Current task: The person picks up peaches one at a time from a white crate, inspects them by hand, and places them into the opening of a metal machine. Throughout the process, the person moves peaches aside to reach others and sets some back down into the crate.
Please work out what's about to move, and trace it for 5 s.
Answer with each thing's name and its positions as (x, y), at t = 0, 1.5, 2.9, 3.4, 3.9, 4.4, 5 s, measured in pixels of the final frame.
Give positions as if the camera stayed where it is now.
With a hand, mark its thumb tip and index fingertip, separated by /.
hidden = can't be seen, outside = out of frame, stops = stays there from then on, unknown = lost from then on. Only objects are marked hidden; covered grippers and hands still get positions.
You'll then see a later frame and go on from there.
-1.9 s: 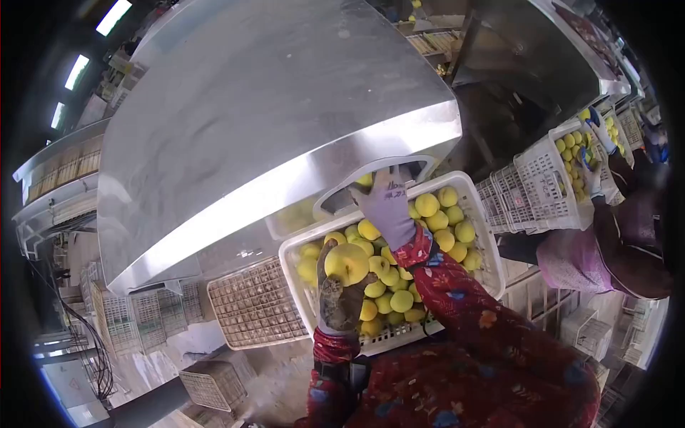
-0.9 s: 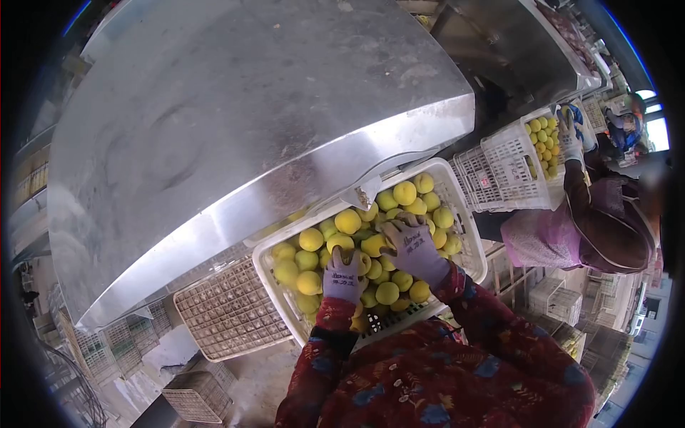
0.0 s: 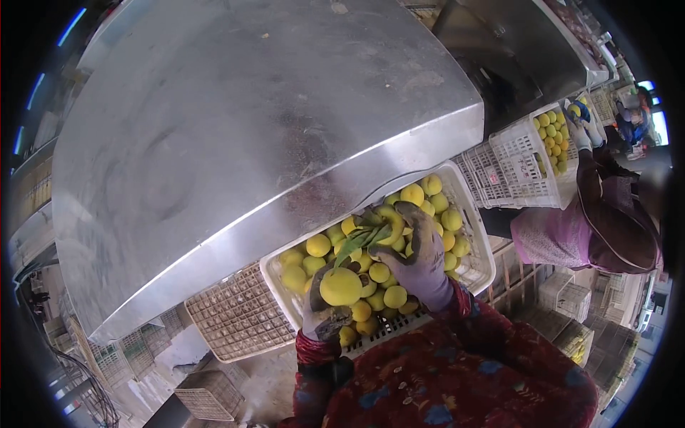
yellow-green peach: (340, 286) (341, 258) hidden hidden hidden hidden hidden
greenish peach: hidden hidden (334, 260) (322, 251) (333, 270) (331, 270) (328, 265)
yellow peach: hidden hidden hidden (372, 229) (375, 267) (373, 211) hidden
left hand: (355, 301)/(338, 260) (346, 264)/(331, 248) (334, 255)/(316, 240) (334, 254)/(305, 239) (337, 290)/(320, 255) (348, 292)/(312, 260) (309, 276)/(331, 251)
right hand: (374, 253)/(399, 209) (375, 261)/(377, 234) (352, 207)/(374, 176) (350, 246)/(360, 218) (367, 291)/(395, 252) (360, 228)/(388, 196) (360, 255)/(378, 201)

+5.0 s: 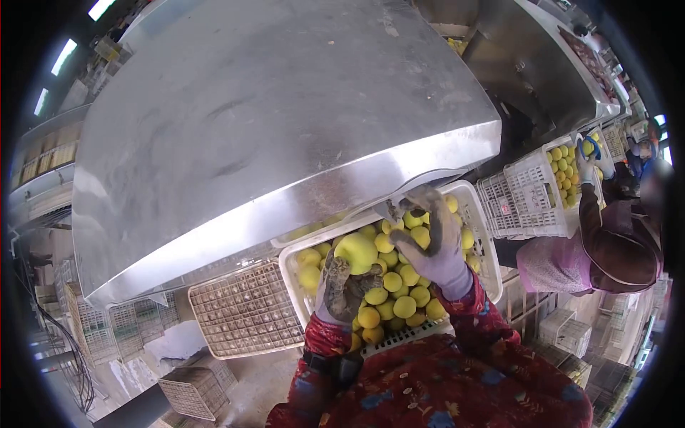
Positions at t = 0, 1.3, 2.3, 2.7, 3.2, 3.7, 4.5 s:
yellow-green peach: hidden (387, 275) (392, 200) hidden hidden hidden hidden
yellow peach: hidden (339, 294) (320, 286) (315, 285) (343, 291) (324, 279) (367, 261)
yellow peach: hidden hidden hidden (412, 237) (410, 238) (361, 258) hidden
left hand: (338, 259)/(358, 243) (391, 291)/(376, 261) (347, 274)/(331, 255) (339, 303)/(328, 280) (353, 303)/(339, 276) (301, 290)/(340, 250) (363, 277)/(355, 238)
right hand: (390, 239)/(412, 192) (419, 287)/(429, 246) (384, 208)/(403, 183) (399, 242)/(412, 215) (406, 254)/(423, 219) (391, 247)/(405, 209) (388, 203)/(406, 175)

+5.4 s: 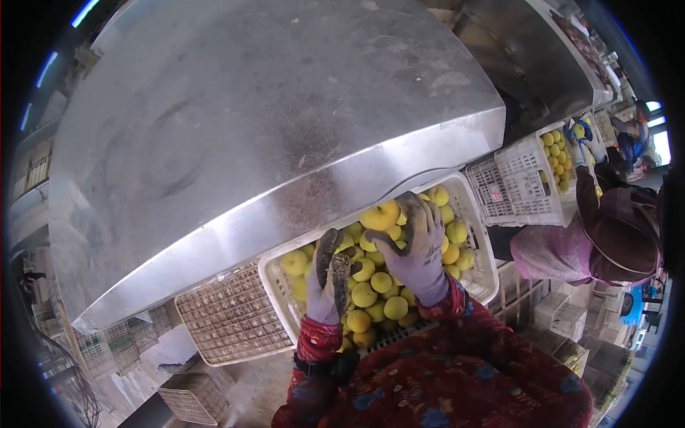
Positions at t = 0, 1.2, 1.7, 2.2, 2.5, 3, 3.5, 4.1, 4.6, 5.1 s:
yellow peach: hidden (350, 278) (339, 275) (352, 253) hidden hidden hidden hidden hidden hidden
yellow-green peach: hidden (387, 270) (380, 206) hidden hidden hidden hidden hidden hidden hidden
yellow-green peach: hidden hidden hidden hidden (362, 291) (339, 300) (339, 282) (373, 260) (380, 217) hidden
greenish peach: (342, 243) (342, 243) (342, 243) (342, 243) (342, 243) (341, 245) (386, 246) hidden hidden hidden
left hand: (338, 263)/(335, 235) (356, 297)/(334, 263) (352, 291)/(322, 256) (365, 272)/(335, 236) (367, 296)/(360, 266) (350, 310)/(330, 286) (346, 304)/(316, 263) (384, 287)/(347, 247) (352, 276)/(337, 251) (332, 277)/(323, 256)
right hand: (371, 235)/(398, 198) (386, 295)/(396, 249) (374, 221)/(400, 192) (364, 275)/(372, 238) (363, 198)/(389, 168) (346, 255)/(334, 232) (381, 271)/(401, 225) (372, 280)/(389, 236) (373, 239)/(397, 200) (379, 282)/(372, 262)

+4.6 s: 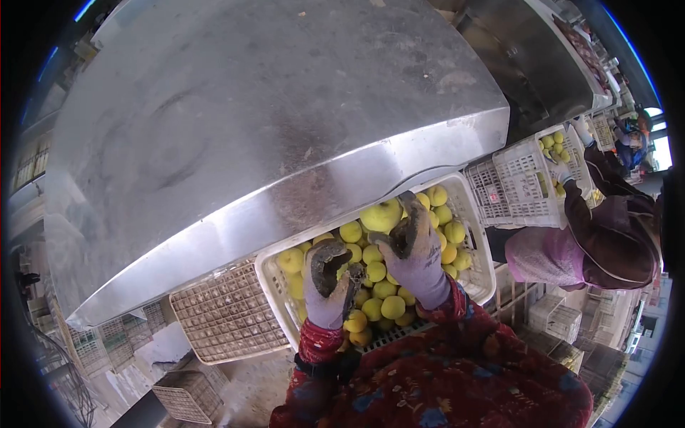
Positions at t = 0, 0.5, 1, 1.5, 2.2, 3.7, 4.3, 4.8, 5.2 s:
yellow-green peach: hidden (315, 268) (349, 274) (349, 257) hidden hidden hidden hidden hidden
greenish peach: hidden hidden hidden hidden (384, 290) (369, 247) hidden hidden hidden
yellow-green peach: hidden hidden hidden hidden hidden hidden (366, 299) (349, 281) (347, 259)
yellow-green peach: hidden hidden hidden hidden hidden hidden (375, 252) (381, 268) hidden
left hand: (351, 274)/(337, 249) (329, 276)/(321, 254) (357, 287)/(337, 257) (348, 276)/(327, 243) (395, 325)/(396, 300) (371, 271)/(349, 227) (375, 319)/(381, 295) (356, 299)/(336, 264) (353, 283)/(326, 242)
right hand: (374, 237)/(398, 199) (377, 281)/(370, 261) (378, 286)/(401, 247) (374, 270)/(388, 222) (402, 272)/(393, 254) (373, 269)/(378, 229) (375, 262)/(371, 246) (386, 293)/(390, 248) (373, 199)/(387, 165)

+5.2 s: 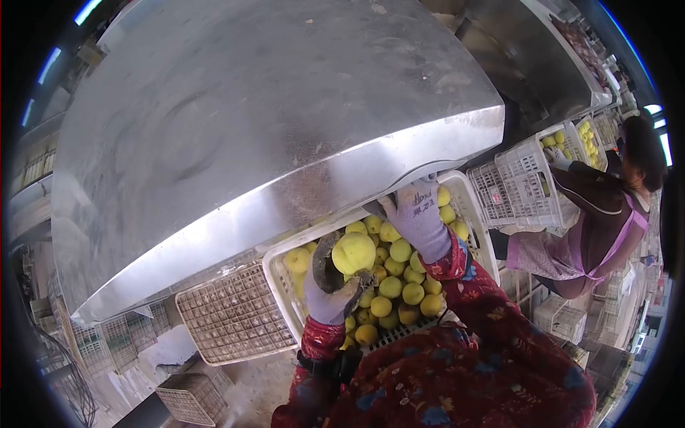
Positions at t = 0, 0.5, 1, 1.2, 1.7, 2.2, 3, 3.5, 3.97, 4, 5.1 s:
blemished yellow-green peach: hidden hidden (348, 303) (345, 295) (353, 269) (375, 234) hidden hidden hidden hidden hidden
yellow-green peach: hidden hidden (341, 267) (351, 267) (384, 197) hidden hidden hidden hidden hidden hidden
orange-yellow peach: hidden hidden hidden hidden hidden hidden (328, 284) (342, 268) (362, 248) (364, 243) hidden
greenish peach: hidden hidden hidden hidden hidden hidden (355, 252) (388, 208) hidden hidden hidden
left hand: (360, 277)/(333, 239) (360, 279)/(345, 251) (361, 322)/(356, 301) (356, 304)/(351, 285) (353, 285)/(334, 252) (372, 265)/(349, 224) (336, 289)/(320, 269) (340, 281)/(324, 249) (333, 257)/(360, 243) (337, 256)/(360, 245) (341, 291)/(327, 269)
right hand: (378, 197)/(391, 164) (375, 206)/(395, 176) (346, 283)/(341, 253) (355, 285)/(347, 249) (367, 209)/(397, 170) (376, 258)/(395, 216) (351, 267)/(357, 237) (383, 232)/(405, 197) (362, 272)/(376, 221) (360, 268)/(378, 219) (378, 271)/(370, 243)

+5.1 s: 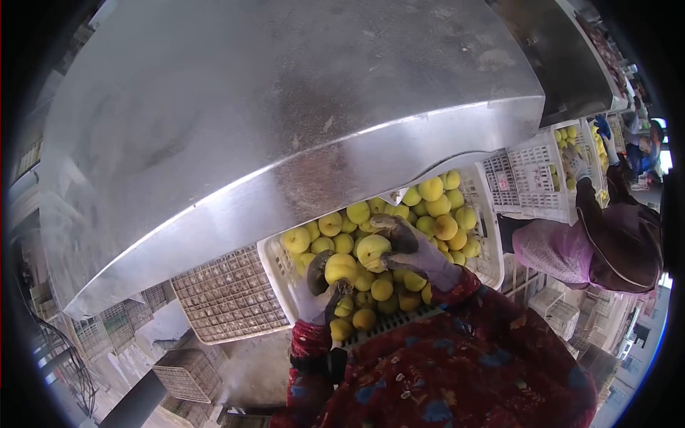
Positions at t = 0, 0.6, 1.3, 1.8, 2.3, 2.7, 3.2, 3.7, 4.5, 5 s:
yellow peach: (340, 270) (349, 237) (399, 195) hidden hidden hidden hidden hidden hidden hidden
yellow-green peach: (374, 251) (399, 204) hidden hidden hidden hidden hidden hidden hidden hidden
blemished greenish peach: hidden hidden hidden (370, 250) (362, 252) (358, 237) (389, 217) hidden hidden hidden
yellow peach: hidden hidden hidden hidden hidden hidden hidden (380, 278) (356, 244) hidden
left hand: (342, 279)/(327, 253) (353, 253)/(331, 215) (355, 247)/(361, 219) (388, 271)/(382, 245) (360, 267)/(349, 235) (353, 268)/(337, 216) (370, 253)/(357, 205) (384, 302)/(387, 280) (362, 263)/(339, 227) (373, 268)/(362, 235)
right hand: (383, 262)/(376, 229) (389, 226)/(417, 190) (385, 220)/(418, 175) (407, 249)/(406, 219) (403, 271)/(416, 223) (399, 183)/(418, 152) (388, 245)/(417, 202) (411, 241)/(404, 213) (380, 180)/(406, 150) (382, 185)/(399, 161)

